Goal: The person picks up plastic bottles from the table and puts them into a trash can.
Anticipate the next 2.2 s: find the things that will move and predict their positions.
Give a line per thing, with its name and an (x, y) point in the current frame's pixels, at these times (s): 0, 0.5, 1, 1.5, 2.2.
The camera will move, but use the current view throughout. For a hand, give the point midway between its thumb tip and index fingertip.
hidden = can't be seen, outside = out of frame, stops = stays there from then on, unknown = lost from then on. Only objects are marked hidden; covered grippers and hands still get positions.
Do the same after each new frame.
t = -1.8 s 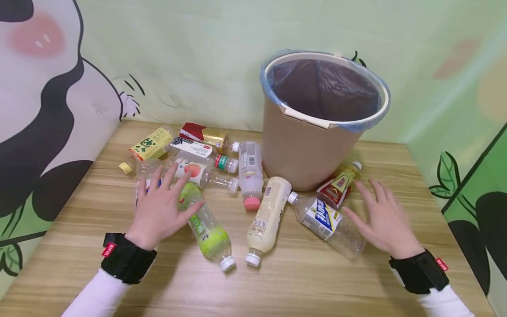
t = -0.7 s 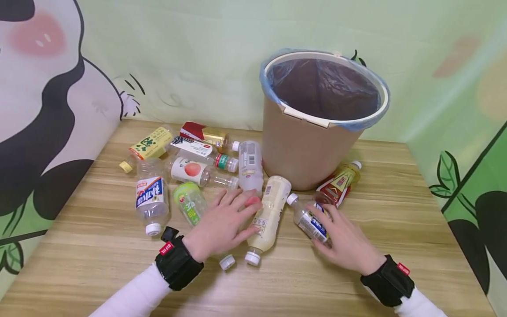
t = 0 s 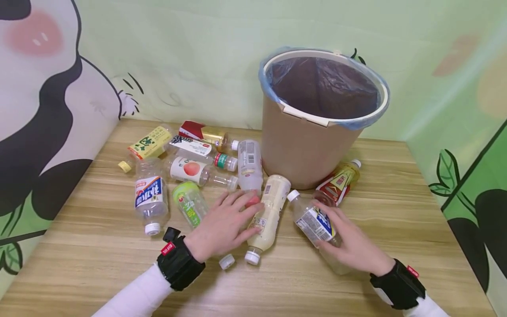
clear bottle with blue, white and yellow label: (319, 230) (301, 218) (285, 197) (269, 162) (309, 65)
left hand: (259, 212) (258, 206) (254, 198) (257, 192) (257, 190)
right hand: (308, 217) (294, 205) (278, 189) (266, 155) (316, 59)

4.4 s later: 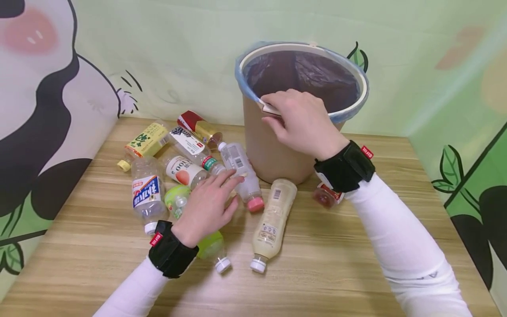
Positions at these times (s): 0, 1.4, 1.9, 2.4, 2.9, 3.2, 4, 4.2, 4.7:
green-label tea bottle: (208, 240) (202, 233) (203, 232) (204, 233) (205, 230) (213, 224) (240, 176) (247, 170) (254, 175)
left hand: (239, 185) (211, 226) (201, 223) (202, 226) (208, 223) (220, 216) (243, 175) (249, 168) (252, 169)
right hand: (259, 116) (266, 196) (265, 197) (268, 195) (273, 192) (275, 190) (271, 177) (270, 173) (269, 173)

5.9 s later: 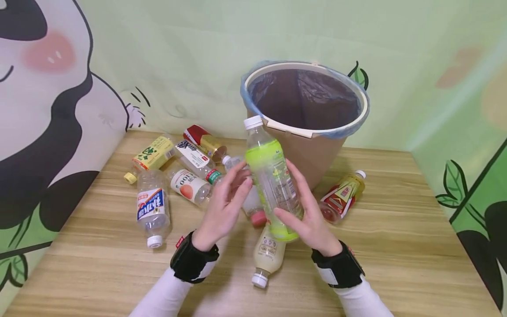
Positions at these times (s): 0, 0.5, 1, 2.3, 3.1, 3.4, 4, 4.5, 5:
green-label tea bottle: (273, 180) (293, 160) (327, 83) hidden hidden hidden hidden hidden hidden
cream-colored milk tea bottle: (270, 249) (270, 249) (270, 249) (270, 249) (270, 249) (270, 249) (284, 238) (287, 234) (289, 232)
left hand: (248, 170) (253, 173) (252, 173) (253, 179) (269, 202) (274, 211) (284, 228) (286, 235) (284, 231)
right hand: (276, 183) (300, 163) (331, 84) (301, 116) (305, 181) (304, 183) (307, 183) (312, 182) (316, 180)

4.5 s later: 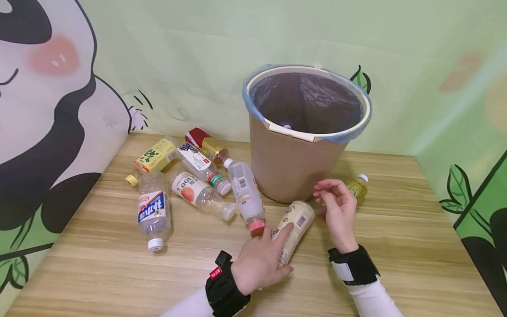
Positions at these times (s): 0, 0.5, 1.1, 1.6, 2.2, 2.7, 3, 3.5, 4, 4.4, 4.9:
cream-colored milk tea bottle: (288, 239) (289, 237) (284, 213) (275, 193) (280, 189) (282, 191) (282, 192) (281, 202) (275, 205) (272, 187) (283, 139)
left hand: (288, 239) (285, 235) (272, 212) (260, 198) (269, 197) (274, 199) (269, 192) (267, 203) (253, 189) (244, 181) (246, 167)
right hand: (313, 186) (318, 184) (328, 182) (311, 184) (293, 184) (289, 186) (289, 186) (281, 192) (274, 195) (272, 180) (285, 129)

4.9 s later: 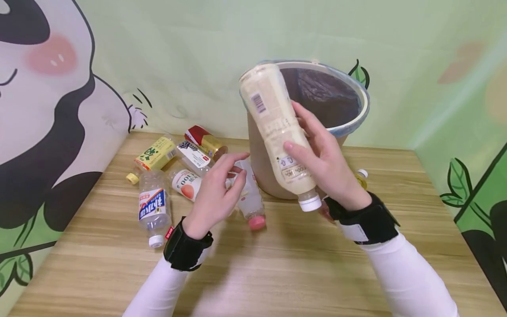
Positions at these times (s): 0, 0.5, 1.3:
cream-colored milk tea bottle: (280, 135) (312, 69) (281, 108)
right hand: (282, 125) (309, 61) (306, 74)

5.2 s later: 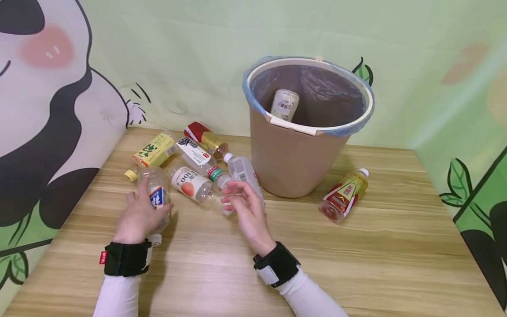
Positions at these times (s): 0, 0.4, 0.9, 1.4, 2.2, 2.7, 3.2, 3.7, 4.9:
clear bottle with blue, white and orange label: (156, 200) (157, 198) (172, 177) (231, 170) (259, 180) (263, 181) (259, 184) (256, 181) (303, 80)
left hand: (164, 187) (159, 186) (171, 168) (224, 162) (250, 174) (245, 173) (238, 172) (231, 169) (234, 158)
right hand: (228, 189) (231, 191) (246, 187) (263, 184) (272, 174) (267, 175) (263, 177) (260, 175) (306, 77)

